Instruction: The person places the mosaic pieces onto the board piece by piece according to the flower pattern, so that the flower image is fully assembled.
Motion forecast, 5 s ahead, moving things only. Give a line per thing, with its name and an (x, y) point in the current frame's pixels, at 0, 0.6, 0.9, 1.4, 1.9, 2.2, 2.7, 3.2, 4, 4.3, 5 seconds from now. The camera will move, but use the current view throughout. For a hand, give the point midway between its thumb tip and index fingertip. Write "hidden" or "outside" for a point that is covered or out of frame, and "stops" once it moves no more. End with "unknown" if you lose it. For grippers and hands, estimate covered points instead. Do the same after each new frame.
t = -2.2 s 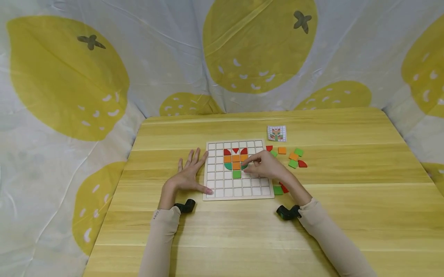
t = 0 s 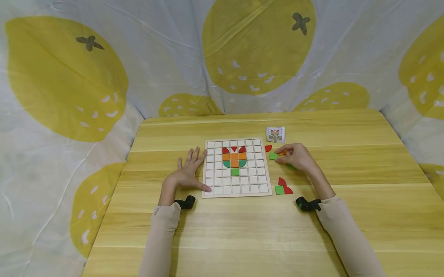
green square tile: (273, 156) (266, 156) (246, 171) (236, 180) stops
right hand: (272, 158) (264, 159) (243, 172) (234, 183) (232, 182) (233, 182) (231, 181) (252, 162) (265, 149) stops

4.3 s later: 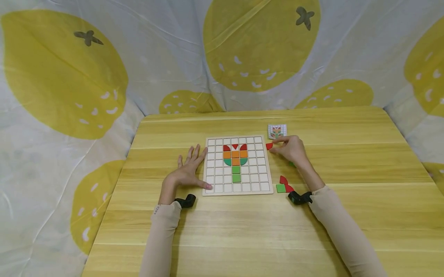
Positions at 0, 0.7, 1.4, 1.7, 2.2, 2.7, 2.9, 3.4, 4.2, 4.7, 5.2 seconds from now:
red quarter-circle tile: (269, 146) (269, 146) (269, 148) (270, 149) (271, 150) (271, 149) (258, 156) (246, 170) stops
right hand: (267, 147) (264, 146) (263, 149) (264, 151) (267, 151) (266, 150) (255, 158) (242, 171) (241, 171) (255, 162) (287, 149)

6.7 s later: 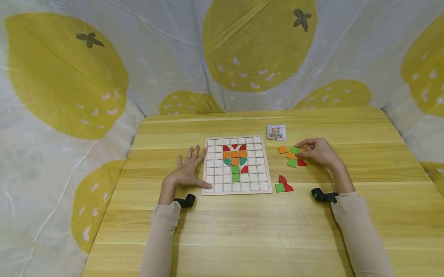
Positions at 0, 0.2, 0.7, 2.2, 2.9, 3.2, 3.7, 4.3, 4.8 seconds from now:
green square tile: (295, 150) (295, 149) (259, 164) (253, 169) stops
right hand: (292, 152) (292, 151) (258, 164) (250, 170) (271, 150) (278, 148) (284, 150) (288, 152) (289, 155)

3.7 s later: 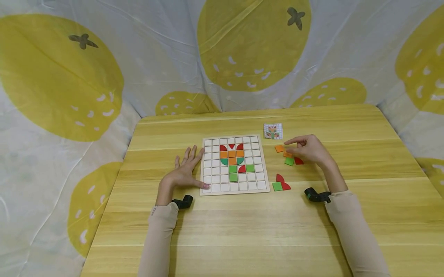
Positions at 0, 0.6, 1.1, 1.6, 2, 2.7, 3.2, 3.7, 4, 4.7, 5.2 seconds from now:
orange square tile: (288, 155) (288, 155) (287, 154) (286, 155) (280, 155) (276, 154) (246, 174) (244, 177) stops
right hand: (281, 149) (285, 151) (286, 154) (281, 154) (276, 155) (272, 156) (243, 175) (241, 179) (239, 179) (240, 178) (269, 159)

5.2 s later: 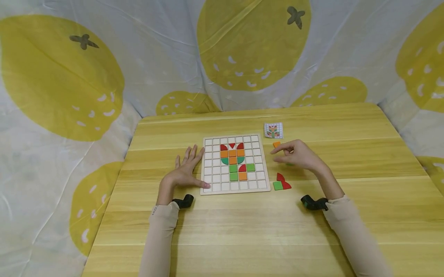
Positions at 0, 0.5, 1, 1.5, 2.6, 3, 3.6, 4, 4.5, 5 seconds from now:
red quarter-circle tile: (299, 161) (299, 161) (296, 162) (293, 163) (255, 175) (252, 175) stops
right hand: (269, 158) (297, 156) (293, 159) (288, 164) (250, 176) (248, 176) (246, 176) (249, 174) (268, 179) (274, 182)

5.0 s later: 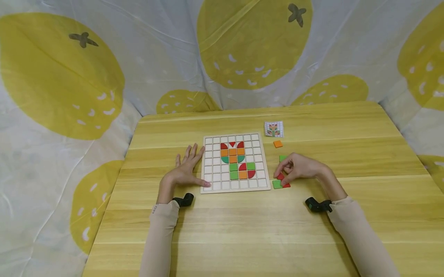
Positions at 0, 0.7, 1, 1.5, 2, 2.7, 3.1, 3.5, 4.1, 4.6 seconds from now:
green square tile: (277, 184) (276, 183) (275, 171) (273, 168) (273, 167) (237, 184) stops
red quarter-circle tile: (280, 176) (280, 175) (281, 165) stops
red quarter-circle tile: (287, 185) (284, 179) stops
right hand: (275, 181) (271, 181) (271, 172) (269, 172) (270, 168) (236, 186) (233, 187) (231, 187) (235, 181) (267, 156)

